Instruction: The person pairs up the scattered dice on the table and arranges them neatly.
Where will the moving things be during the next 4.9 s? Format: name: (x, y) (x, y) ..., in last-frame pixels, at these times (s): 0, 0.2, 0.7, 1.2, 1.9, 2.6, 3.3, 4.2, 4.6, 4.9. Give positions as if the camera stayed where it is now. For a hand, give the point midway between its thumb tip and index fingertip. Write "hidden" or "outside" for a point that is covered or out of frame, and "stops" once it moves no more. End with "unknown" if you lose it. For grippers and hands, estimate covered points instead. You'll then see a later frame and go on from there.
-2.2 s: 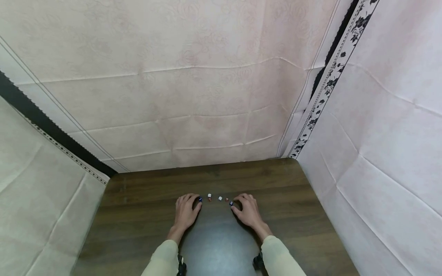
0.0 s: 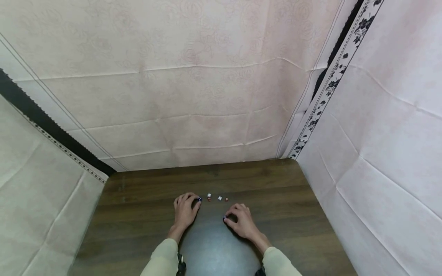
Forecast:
blue die: (200, 199) (199, 199) (199, 199) (199, 199) (199, 207) (210, 217) (220, 219) stops
left hand: (199, 201) (199, 200) (198, 201) (198, 202) (199, 209) (210, 219) (219, 220) stops

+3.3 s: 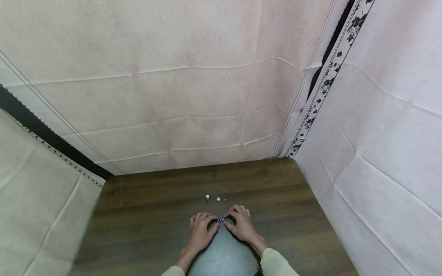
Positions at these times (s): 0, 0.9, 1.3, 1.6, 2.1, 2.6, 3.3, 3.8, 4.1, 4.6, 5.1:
right hand: (222, 220) (222, 220) (222, 220) (222, 220) (222, 219) (225, 206) (224, 202) (224, 202) (223, 201) (225, 201) (224, 205)

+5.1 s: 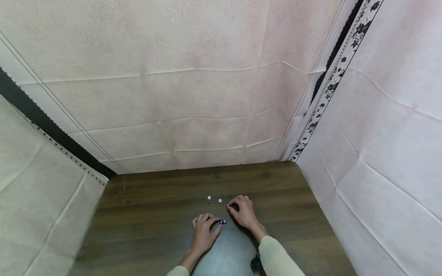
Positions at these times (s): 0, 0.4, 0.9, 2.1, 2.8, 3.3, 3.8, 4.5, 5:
small red die: (228, 205) (225, 211) stops
left hand: (220, 223) (220, 224) (220, 223) (220, 223) (214, 216) (204, 207) (203, 204) (208, 203) (209, 203)
right hand: (226, 206) (223, 212) stops

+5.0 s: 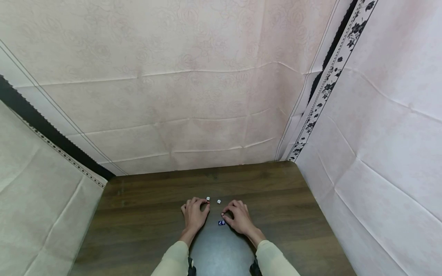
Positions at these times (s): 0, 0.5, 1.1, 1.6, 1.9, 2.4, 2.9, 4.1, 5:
small red die: (208, 202) (208, 203) (213, 211) (219, 213) stops
left hand: (207, 204) (207, 205) (213, 212) (217, 216) stops
right hand: (221, 215) (221, 215) (220, 215) (221, 215) (221, 215) (221, 215) (220, 215) (224, 211) (218, 203)

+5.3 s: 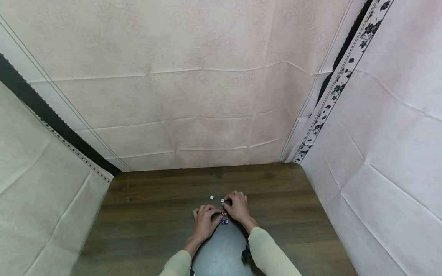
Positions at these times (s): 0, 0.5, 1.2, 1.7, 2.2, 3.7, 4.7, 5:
left hand: (221, 215) (221, 215) (222, 215) (221, 215) (221, 215) (217, 214) (209, 198) (210, 198)

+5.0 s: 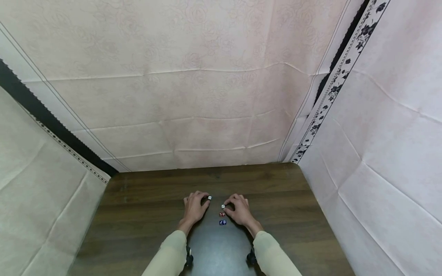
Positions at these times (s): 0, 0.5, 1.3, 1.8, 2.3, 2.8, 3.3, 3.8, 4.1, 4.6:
white die: (209, 198) (210, 198) (217, 205) (218, 206) stops
left hand: (208, 198) (209, 199) (215, 207) (217, 208) stops

